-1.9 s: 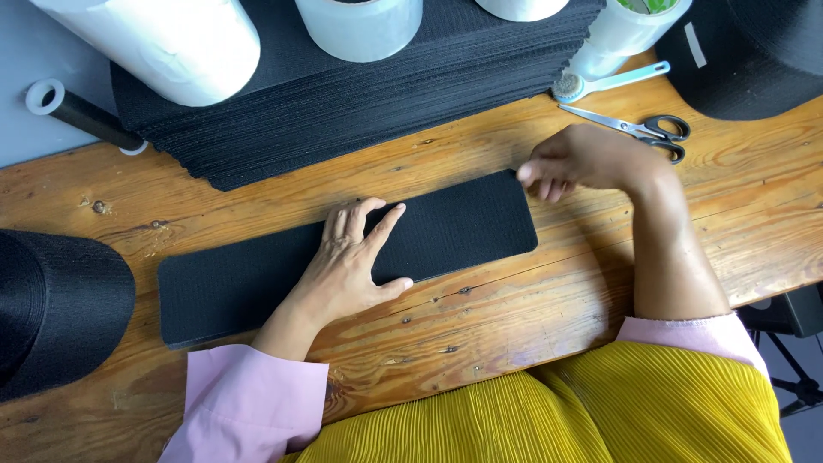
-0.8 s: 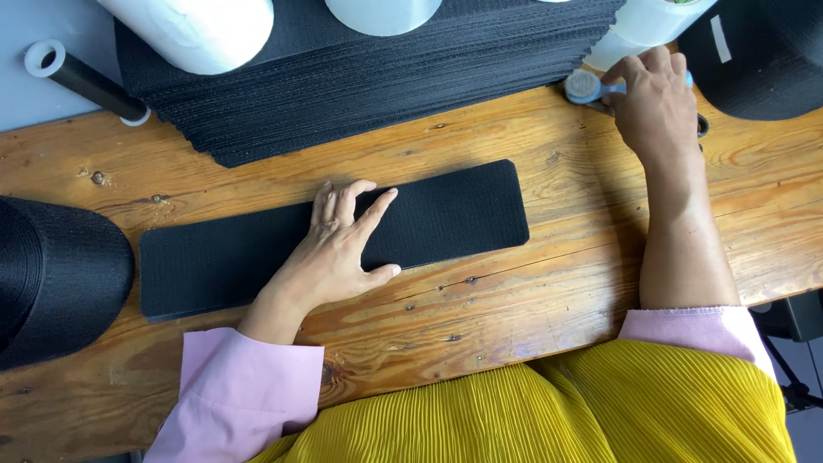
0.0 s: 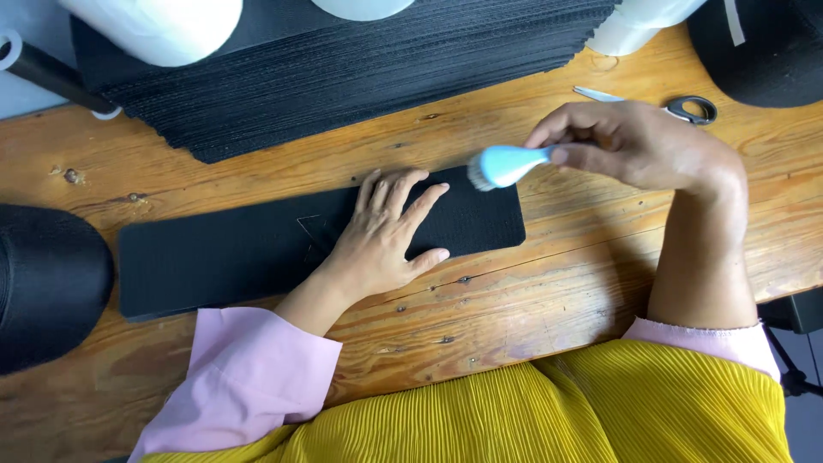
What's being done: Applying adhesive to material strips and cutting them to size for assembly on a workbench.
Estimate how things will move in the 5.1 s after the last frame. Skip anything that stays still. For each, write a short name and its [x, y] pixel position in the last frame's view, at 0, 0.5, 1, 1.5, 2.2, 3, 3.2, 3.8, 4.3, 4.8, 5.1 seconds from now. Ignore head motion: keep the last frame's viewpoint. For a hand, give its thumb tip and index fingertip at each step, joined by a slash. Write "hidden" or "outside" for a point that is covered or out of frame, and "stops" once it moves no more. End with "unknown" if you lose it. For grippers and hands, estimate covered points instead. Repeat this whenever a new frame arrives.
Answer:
light blue brush: [535, 158] [519, 186] [537, 149] [505, 142] [514, 185] [498, 164] [505, 198] [497, 152] [505, 155] [510, 159] [500, 157]
right hand: [555, 159]/[533, 147] [548, 191]/[512, 177] [564, 144]/[542, 129] [529, 116]/[511, 117] [528, 154]/[514, 167] [524, 140]/[509, 149] [517, 172]/[506, 188] [520, 124]/[504, 127] [529, 125]/[516, 135] [534, 129]/[521, 141] [524, 130]/[511, 135]

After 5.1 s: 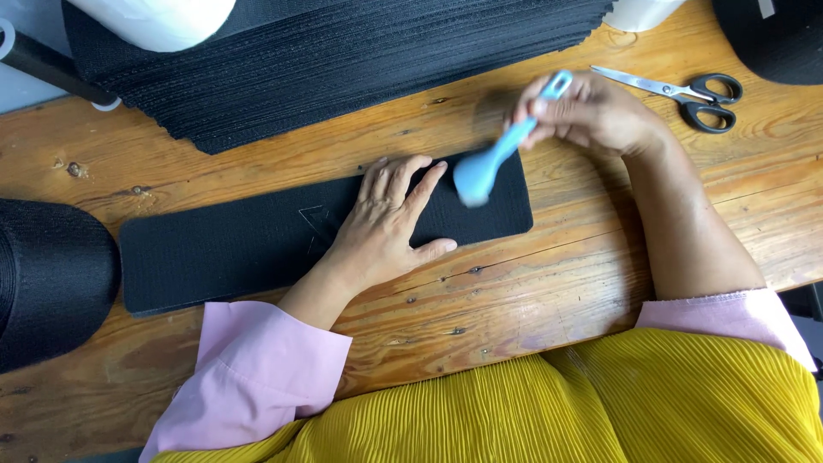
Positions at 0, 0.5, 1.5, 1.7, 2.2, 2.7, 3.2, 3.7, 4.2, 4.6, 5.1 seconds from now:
light blue brush: [509, 141] [506, 129] [517, 117] [530, 182] [564, 168] [575, 95] [544, 123] [542, 133] [622, 67] [547, 91] [499, 147]
right hand: [535, 112]/[521, 118] [532, 105]/[517, 110] [545, 88]/[532, 94] [543, 155]/[534, 170] [579, 135]/[569, 151] [616, 52]/[596, 68] [570, 92]/[555, 101] [562, 99]/[551, 108] [698, 24]/[671, 31] [578, 64]/[562, 71] [522, 121]/[503, 131]

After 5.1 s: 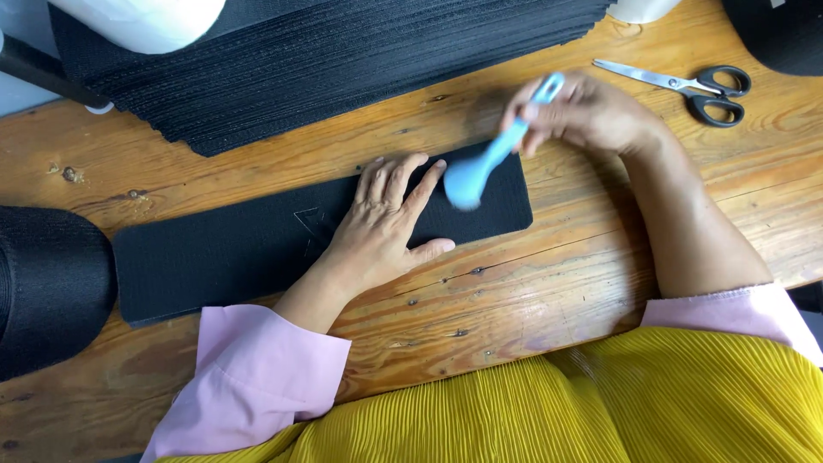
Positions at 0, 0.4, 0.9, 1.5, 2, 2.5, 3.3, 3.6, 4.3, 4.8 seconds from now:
light blue brush: [502, 145] [508, 175] [540, 119] [577, 65] [516, 107] [505, 150] [556, 104] [506, 138] [503, 135] [502, 163]
right hand: [525, 118]/[506, 128] [526, 145]/[509, 158] [576, 79]/[560, 91] [642, 19]/[616, 32] [548, 80]/[538, 91] [529, 119]/[520, 134] [607, 56]/[588, 70] [536, 104]/[525, 118] [532, 107]/[520, 119] [518, 133]/[502, 150]

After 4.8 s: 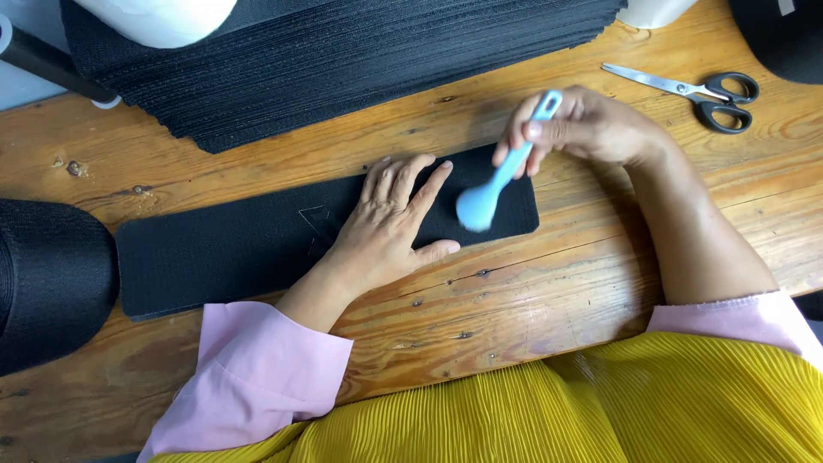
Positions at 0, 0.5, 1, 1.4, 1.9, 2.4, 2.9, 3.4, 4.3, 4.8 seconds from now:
light blue brush: [509, 165] [515, 161] [532, 111] [535, 105] [533, 105] [534, 105] [538, 102] [590, 71] [545, 151] [617, 148]
plain black fabric strip: hidden hidden hidden hidden hidden hidden [497, 225] hidden hidden [348, 240]
left hand: [459, 245]/[447, 165] [462, 268]/[446, 164] [452, 240]/[449, 170] [441, 227]/[449, 173] [452, 241]/[447, 170] [455, 256]/[446, 169] [442, 228]/[450, 173] [434, 222]/[450, 163] [282, 239]/[276, 191] [266, 255]/[262, 262]
right hand: [526, 134]/[509, 151] [529, 130]/[517, 147] [562, 75]/[549, 90] [569, 67]/[556, 84] [568, 67]/[554, 85] [570, 66]/[556, 84] [572, 63]/[558, 82] [661, 1]/[628, 27] [482, 207]/[484, 157] [560, 194]/[543, 167]

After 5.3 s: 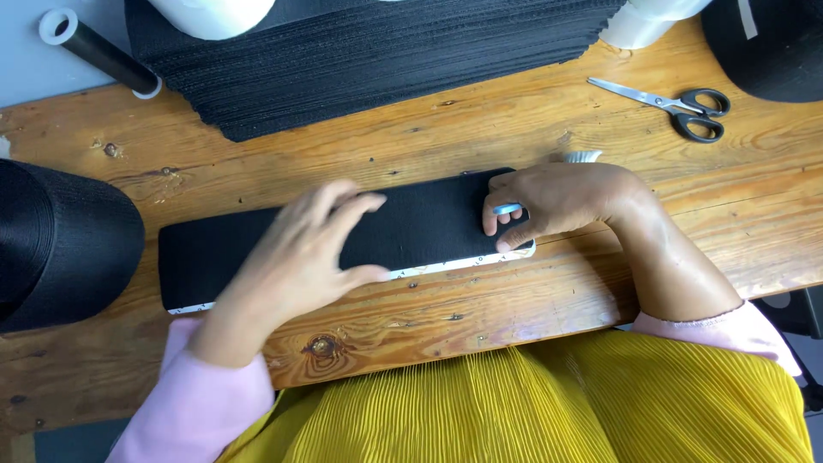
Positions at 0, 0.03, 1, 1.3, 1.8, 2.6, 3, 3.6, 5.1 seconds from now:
light blue brush: [540, 189] [541, 189] [571, 74] [541, 80] [544, 89] [567, 155] [558, 174] stops
black-handled scissors: [667, 104] [667, 104] [667, 104] [667, 104] [667, 104] [667, 104] [667, 104] [667, 104] [640, 102]
plain black fabric strip: [347, 238] [348, 237] [337, 217] [337, 217] [337, 217] [334, 204] [345, 162] [333, 109] [285, 123]
left hand: [384, 276]/[378, 202] [400, 277]/[397, 193] [447, 248]/[467, 191] [448, 237]/[466, 183] [448, 232]/[466, 178] [420, 142]/[406, 124] [408, 88]/[380, 66] [342, 16]/outside [311, 36]/outside
right hand: [496, 252]/[492, 233] [494, 251]/[492, 231] [616, 25]/[577, 76] [575, 50]/[564, 60] [564, 49]/[553, 71] [538, 76]/[516, 87] [508, 70]/[517, 60] [447, 32]/[463, 21] [672, 130]/[678, 101]

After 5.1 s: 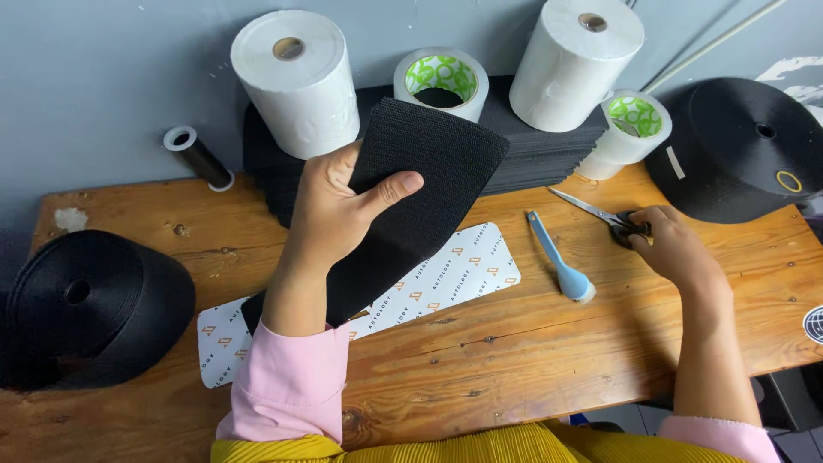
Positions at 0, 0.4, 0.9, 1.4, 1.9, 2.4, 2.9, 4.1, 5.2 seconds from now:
black-handled scissors: [607, 217] [629, 236] [557, 140] [511, 195] [511, 187] stops
plain black fabric strip: [388, 221] [384, 226] [389, 233] [404, 235] stops
left hand: [417, 174]/[410, 152] [416, 174]/[414, 150] [415, 173]/[407, 164] [422, 170]/[418, 157] [429, 177]/[426, 160] stops
right hand: [634, 239]/[635, 218] [651, 257]/[642, 248] [540, 215]/[519, 200] [485, 257]/[494, 229] [479, 247]/[501, 226] stops

